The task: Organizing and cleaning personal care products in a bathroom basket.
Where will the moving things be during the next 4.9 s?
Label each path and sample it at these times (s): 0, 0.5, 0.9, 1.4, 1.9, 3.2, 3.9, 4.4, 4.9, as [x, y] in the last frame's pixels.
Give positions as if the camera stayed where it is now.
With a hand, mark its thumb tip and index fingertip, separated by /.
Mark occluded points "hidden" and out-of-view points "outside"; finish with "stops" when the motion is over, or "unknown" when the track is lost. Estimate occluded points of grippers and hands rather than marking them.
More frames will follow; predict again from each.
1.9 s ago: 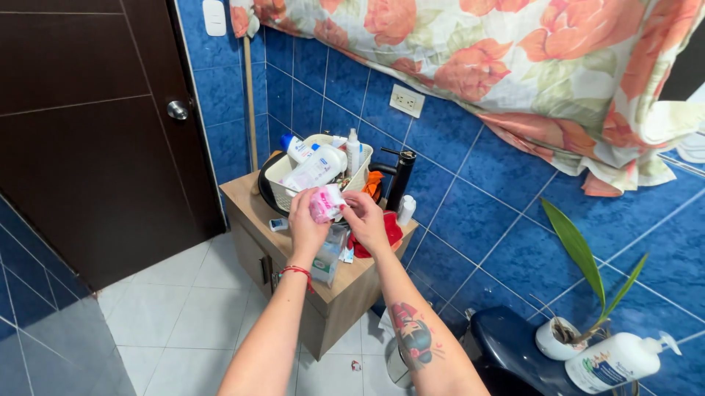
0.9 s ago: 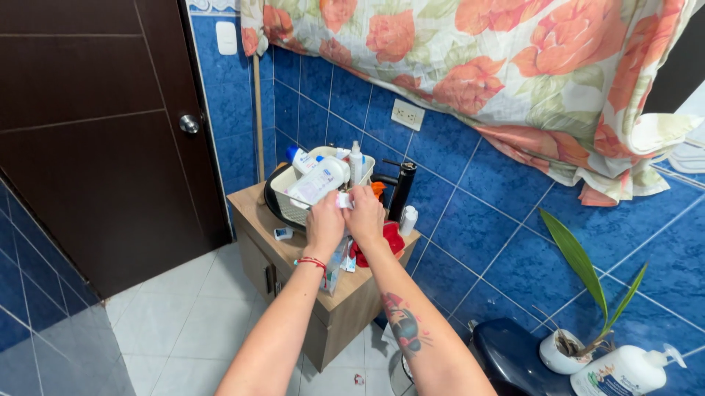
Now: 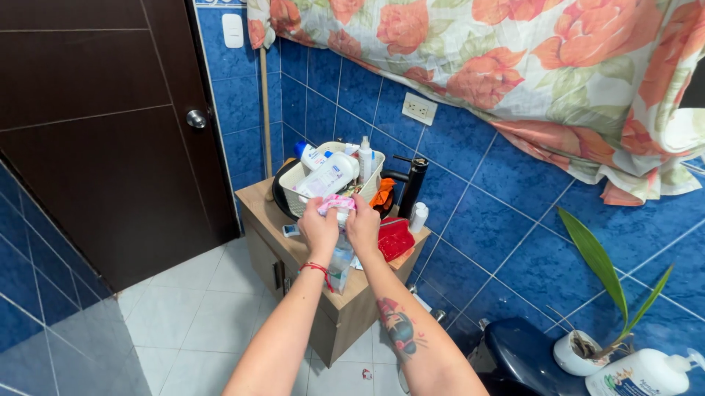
pink and white plastic packet: [338, 207] [332, 217] [320, 210] [316, 202] [317, 199] [320, 221] [320, 225] [331, 212] [338, 211]
small white wrapped pad: hidden hidden hidden hidden [327, 211] [345, 224] hidden hidden hidden
left hand: [332, 208]/[321, 198] [323, 209]/[317, 207] [313, 196]/[308, 196] [315, 189]/[313, 186] [310, 185]/[306, 184] [315, 213]/[304, 212] [315, 217]/[304, 216] [317, 202]/[323, 200] [332, 207]/[328, 203]
right hand: [353, 206]/[353, 193] [352, 208]/[347, 200] [338, 209]/[336, 198] [322, 216]/[326, 195] [317, 219]/[327, 200] [347, 232]/[352, 220] [346, 240]/[344, 238] [340, 214]/[342, 205] [339, 224]/[350, 211]

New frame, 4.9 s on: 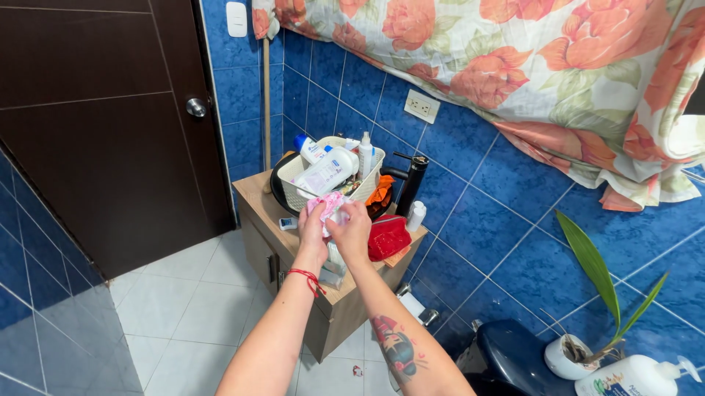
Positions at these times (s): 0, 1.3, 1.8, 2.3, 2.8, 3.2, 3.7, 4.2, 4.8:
pink and white plastic packet: [327, 207] [307, 213] [316, 229] [313, 228] [325, 217] [333, 216] [318, 222] [314, 222] [320, 218]
small white wrapped pad: hidden hidden hidden hidden hidden hidden [329, 220] [338, 199] [330, 207]
left hand: [321, 203]/[318, 198] [295, 203]/[289, 205] [306, 220]/[301, 221] [302, 221]/[298, 221] [312, 209]/[314, 208] [320, 209]/[320, 205] [306, 215]/[305, 214] [307, 218]/[298, 215] [313, 206]/[312, 205]
right hand: [328, 221]/[339, 208] [353, 232]/[348, 227] [325, 244]/[324, 242] [334, 235]/[332, 234] [339, 215]/[338, 208] [337, 223]/[343, 217] [331, 228]/[339, 228] [343, 201]/[354, 204] [335, 210]/[341, 197]

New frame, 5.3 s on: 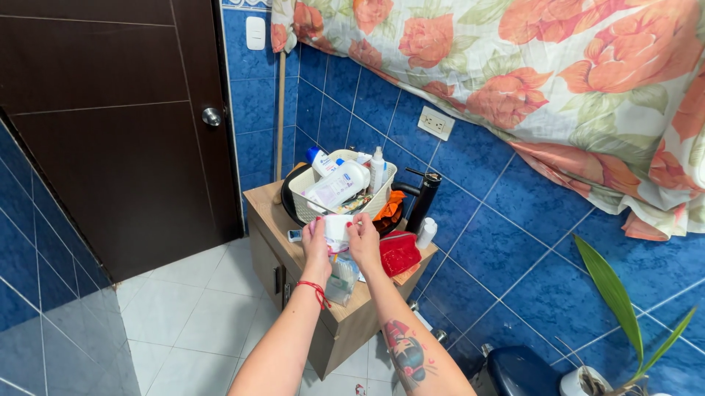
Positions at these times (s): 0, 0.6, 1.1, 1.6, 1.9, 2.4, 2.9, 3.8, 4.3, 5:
pink and white plastic packet: [327, 235] [323, 232] [323, 237] [324, 248] [321, 252] [321, 241] [331, 239] [323, 238] [313, 237] [326, 249]
small white wrapped pad: [337, 228] [346, 225] [362, 228] [349, 252] hidden hidden hidden hidden hidden hidden
small white wrapped pad: hidden hidden hidden hidden hidden hidden hidden [339, 231] [341, 230] [357, 252]
left hand: [319, 219]/[320, 220] [331, 229]/[318, 220] [321, 230]/[308, 227] [320, 242]/[307, 238] [317, 245]/[306, 242] [317, 232]/[310, 230] [318, 229]/[321, 226] [317, 232]/[314, 227] [309, 237]/[301, 231] [319, 251]/[310, 244]
right hand: [349, 224]/[354, 224] [344, 226]/[359, 215] [366, 225]/[375, 218] [345, 258]/[352, 252] [340, 262]/[342, 258] [342, 236]/[340, 231] [344, 241]/[347, 239] [354, 234]/[357, 230] [357, 232]/[362, 231] [367, 253]/[368, 248]

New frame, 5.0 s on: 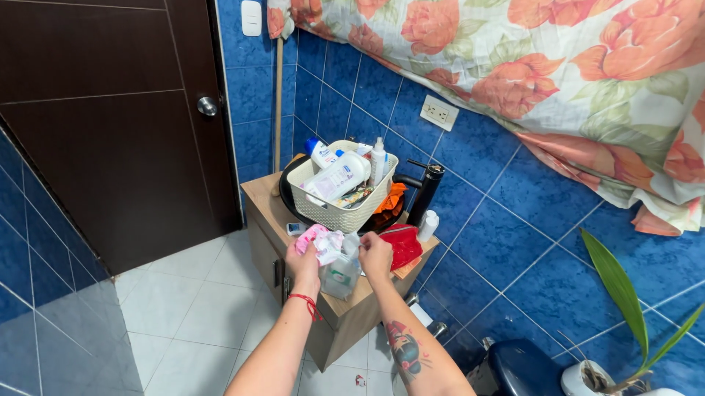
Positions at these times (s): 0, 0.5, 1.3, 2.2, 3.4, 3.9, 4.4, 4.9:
pink and white plastic packet: [319, 242] [318, 245] [315, 230] [317, 234] [428, 234] [501, 265] [518, 276] [501, 287]
small white wrapped pad: hidden hidden [330, 226] [363, 231] hidden hidden hidden hidden
left hand: [312, 243]/[303, 237] [309, 244]/[301, 238] [303, 223]/[305, 219] [306, 229]/[301, 227] [420, 224]/[420, 221] [500, 266]/[494, 258] [515, 281]/[505, 282] [500, 292]/[496, 289]
right hand: [361, 245]/[363, 240] [346, 263]/[339, 258] [332, 228]/[341, 224] [370, 232]/[376, 231] [436, 234]/[435, 228] [512, 270]/[514, 268] [521, 285]/[526, 274] [500, 299]/[505, 284]

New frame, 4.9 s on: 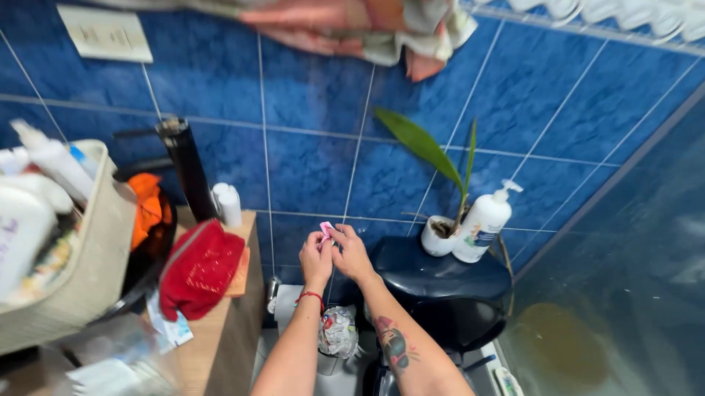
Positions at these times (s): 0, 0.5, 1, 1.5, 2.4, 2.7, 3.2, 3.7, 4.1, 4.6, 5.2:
pink and white plastic packet: [327, 231] [327, 316] [329, 343] [332, 342] hidden hidden hidden [328, 390] [328, 390] hidden hidden
clear plastic zip pouch: [105, 365] [105, 365] [105, 365] [105, 365] [105, 365] [105, 365] [105, 365] [105, 365] [105, 365] [105, 365] outside
left hand: [329, 237]/[324, 236] [325, 323]/[325, 315] [326, 355]/[330, 346] [333, 353]/[332, 344] [333, 356]/[335, 335] [335, 345]/[339, 324] [342, 329]/[346, 302] [331, 312]/[334, 274] [219, 356]/[207, 304] outside outside
right hand: [334, 246]/[329, 227] [331, 324]/[329, 317] [327, 362]/[329, 344] [329, 370]/[331, 346] [334, 360]/[341, 334] [337, 354]/[343, 323] [342, 338]/[350, 302] [334, 329]/[340, 272] [227, 370]/[223, 290] outside outside

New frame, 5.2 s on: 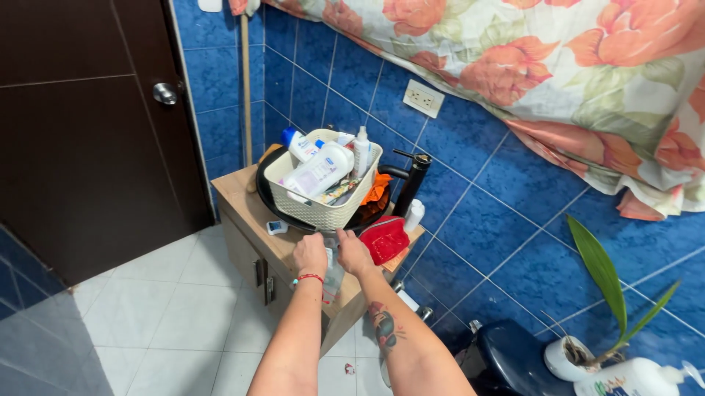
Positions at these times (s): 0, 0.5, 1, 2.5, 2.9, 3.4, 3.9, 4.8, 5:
clear plastic zip pouch: [331, 267] [291, 212] [298, 143] [285, 169] [287, 181] [285, 185] [287, 198] [282, 185] [282, 184]
left hand: [317, 240]/[319, 244] [280, 171]/[283, 174] [286, 104]/[297, 101] [286, 129]/[283, 132] [289, 140]/[288, 139] [288, 142]/[291, 141] [280, 155]/[284, 154] [280, 143]/[280, 139] [286, 140]/[288, 138]
right hand: [341, 248]/[338, 230] [314, 177]/[310, 173] [324, 110]/[322, 108] [305, 142]/[301, 135] [294, 147]/[295, 134] [306, 148]/[295, 137] [302, 164]/[297, 159] [284, 140]/[285, 137] [285, 125]/[287, 122]

